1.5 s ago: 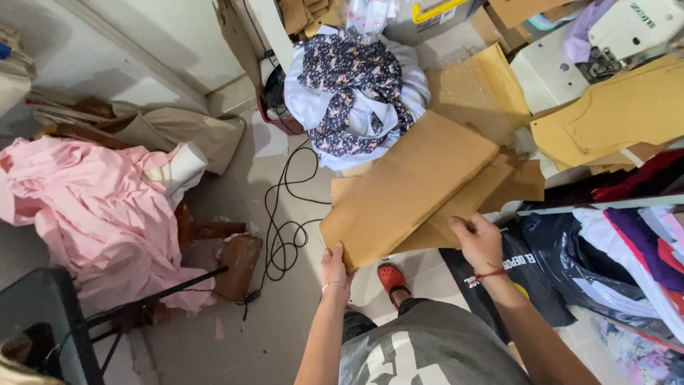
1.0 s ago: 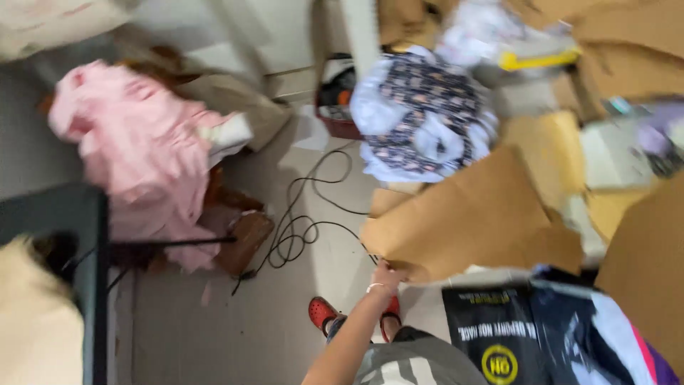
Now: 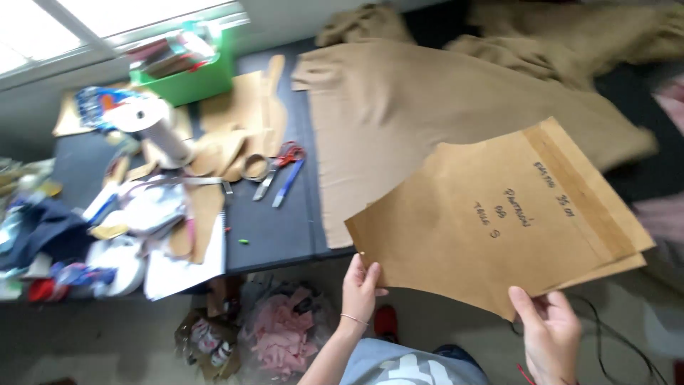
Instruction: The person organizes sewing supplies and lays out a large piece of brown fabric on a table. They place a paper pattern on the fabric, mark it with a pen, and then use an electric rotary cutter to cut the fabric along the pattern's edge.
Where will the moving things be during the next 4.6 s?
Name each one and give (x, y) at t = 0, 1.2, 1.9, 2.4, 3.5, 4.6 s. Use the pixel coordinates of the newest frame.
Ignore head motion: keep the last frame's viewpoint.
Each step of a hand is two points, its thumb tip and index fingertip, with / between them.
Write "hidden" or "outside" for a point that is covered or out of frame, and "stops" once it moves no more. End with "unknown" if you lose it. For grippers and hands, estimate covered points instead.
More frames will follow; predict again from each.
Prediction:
brown paper pants pattern, size S: (492, 219) (381, 146) (400, 164) (392, 164) (384, 159) (384, 159)
brown paper pants pattern, size XS: (609, 267) (256, 151) stops
blue and white pen: (287, 184) (287, 184) (287, 184) (287, 184) (308, 187) (471, 127)
left hand: (378, 264)/(375, 251) (311, 177)/(312, 173) (327, 179)/(320, 172) (314, 180)/(308, 175) (303, 203)/(303, 207) (447, 166)/(441, 127)
right hand: (517, 290)/(523, 293) (449, 152)/(454, 140) (465, 173)/(478, 159) (462, 173)/(472, 160) (421, 162)/(419, 151) (463, 120)/(460, 115)

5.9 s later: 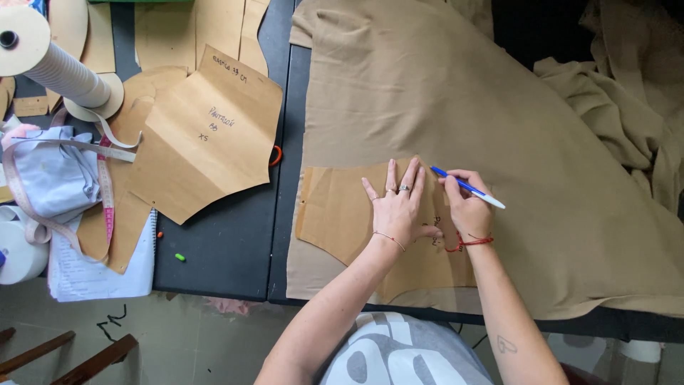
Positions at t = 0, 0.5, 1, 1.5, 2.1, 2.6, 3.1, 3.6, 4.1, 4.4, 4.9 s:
blue and white pen: (467, 187) (486, 198) (342, 172) (426, 161) (301, 180) (333, 250) (366, 291) (401, 316) (362, 299) (338, 289) (338, 288)
white spiral notebook: (102, 267) (102, 267) (102, 267) (102, 267) (102, 267) (102, 267) (102, 267) (102, 267) (94, 268) (99, 267) (80, 295)
left hand: (438, 240)/(423, 171) (384, 225)/(364, 186) (362, 229)/(325, 182) (350, 241)/(325, 209) (339, 264)/(313, 232) (284, 235)/(295, 234) (279, 237)/(292, 237) (282, 238)/(294, 239) (113, 306)/(119, 308) (118, 298)/(131, 298) (85, 309)/(98, 299)
right hand: (451, 178)/(450, 174) (460, 185)/(459, 183) (327, 170)/(326, 166) (399, 159)/(400, 157) (295, 192)/(295, 190) (317, 246)/(314, 240) (351, 282)/(346, 282) (386, 305)/(383, 305) (353, 278)/(354, 259) (336, 275)/(334, 259) (337, 274)/(335, 257)

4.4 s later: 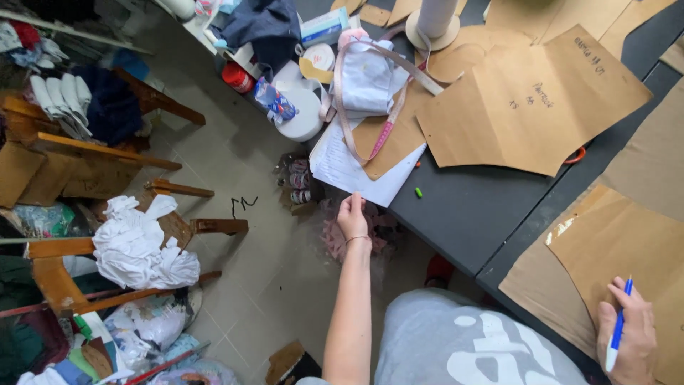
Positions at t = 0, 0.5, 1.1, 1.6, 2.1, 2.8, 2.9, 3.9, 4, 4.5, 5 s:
blue and white pen: (619, 324) (606, 323) (602, 322) (605, 320) (604, 317) (603, 316) (603, 317) stops
white spiral notebook: (363, 164) (374, 178) (378, 170) stops
curved brown cardboard template: (390, 136) (390, 136) (431, 127) (437, 122) stops
pink measuring tape: (385, 130) (385, 130) (385, 130) (400, 140) (421, 116) (419, 123) stops
left hand: (357, 195)/(361, 202) (368, 190)/(365, 188) (451, 159)/(432, 144) (399, 166)/(386, 148) (475, 138)/(447, 120) (480, 175)/(462, 158) (489, 190)/(478, 168) (539, 264)/(546, 265) stops
right hand: (607, 307)/(614, 290) (595, 306)/(603, 288) stops

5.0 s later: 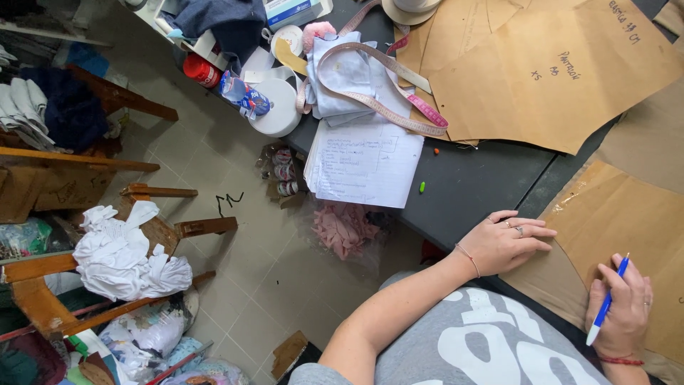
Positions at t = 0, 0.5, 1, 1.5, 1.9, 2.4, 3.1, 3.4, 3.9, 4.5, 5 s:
left hand: (538, 247)/(546, 248) (539, 248)/(545, 248) (539, 248)/(544, 248) (537, 248)/(545, 248) (381, 182)/(383, 177) (350, 184)/(349, 185) (347, 182)/(346, 181) (346, 183)/(345, 178) (347, 195)/(343, 183) stops

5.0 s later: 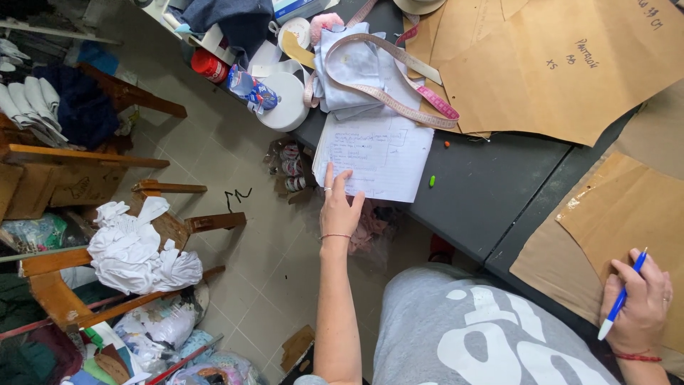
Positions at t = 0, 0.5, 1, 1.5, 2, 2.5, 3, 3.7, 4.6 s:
blue and white pen: (622, 294) (622, 295) (624, 297) (623, 296) (625, 297) (627, 296) (667, 293) outside outside
left hand: (360, 195)/(352, 176) (365, 206)/(351, 175) (367, 207)/(351, 175) (369, 208)/(351, 177) (378, 219)/(356, 183) (378, 218)/(357, 182) (395, 261)/(363, 212) (610, 301)/(606, 277) outside

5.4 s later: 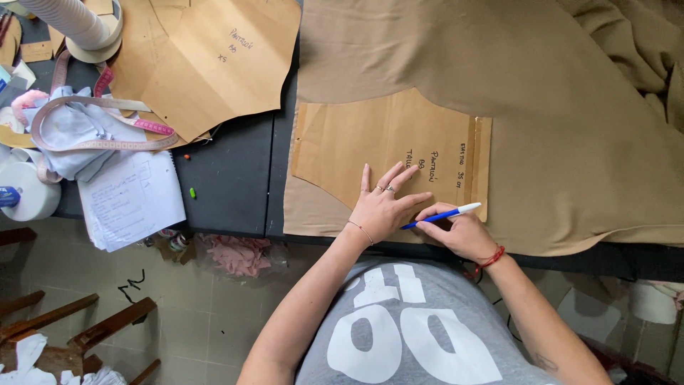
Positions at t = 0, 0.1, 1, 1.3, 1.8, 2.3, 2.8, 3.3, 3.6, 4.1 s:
brown paper pants pattern, size S: (393, 155) (393, 155) (389, 157) (361, 138) (231, 92) outside (396, 18) stops
blue and white pen: (440, 216) (471, 211) (524, 201) stops
large brown fabric: (502, 102) (502, 102) (502, 102) (495, 119) (474, 116) (484, 124) (487, 136) stops
green electric rotary cutter: hidden hidden hidden hidden hidden hidden (638, 265) (535, 329) (512, 317) (510, 296)
left hand: (410, 210)/(428, 197) (409, 209)/(428, 196) (417, 219)/(457, 211) (353, 191)/(366, 185) (242, 193)/(210, 178) (398, 67)/(429, 44) (418, 129)/(449, 105) (476, 250)/(464, 241) (473, 245)/(459, 241) (464, 241)/(473, 250)
right hand: (421, 225)/(420, 219) (444, 220)/(444, 215) (648, 217)/(655, 225) (641, 242)/(654, 245) (611, 229)/(625, 226) (595, 188)/(621, 182) (614, 292)/(660, 282) (518, 333)/(518, 331) (494, 320)/(514, 317) (491, 296)/(509, 292)

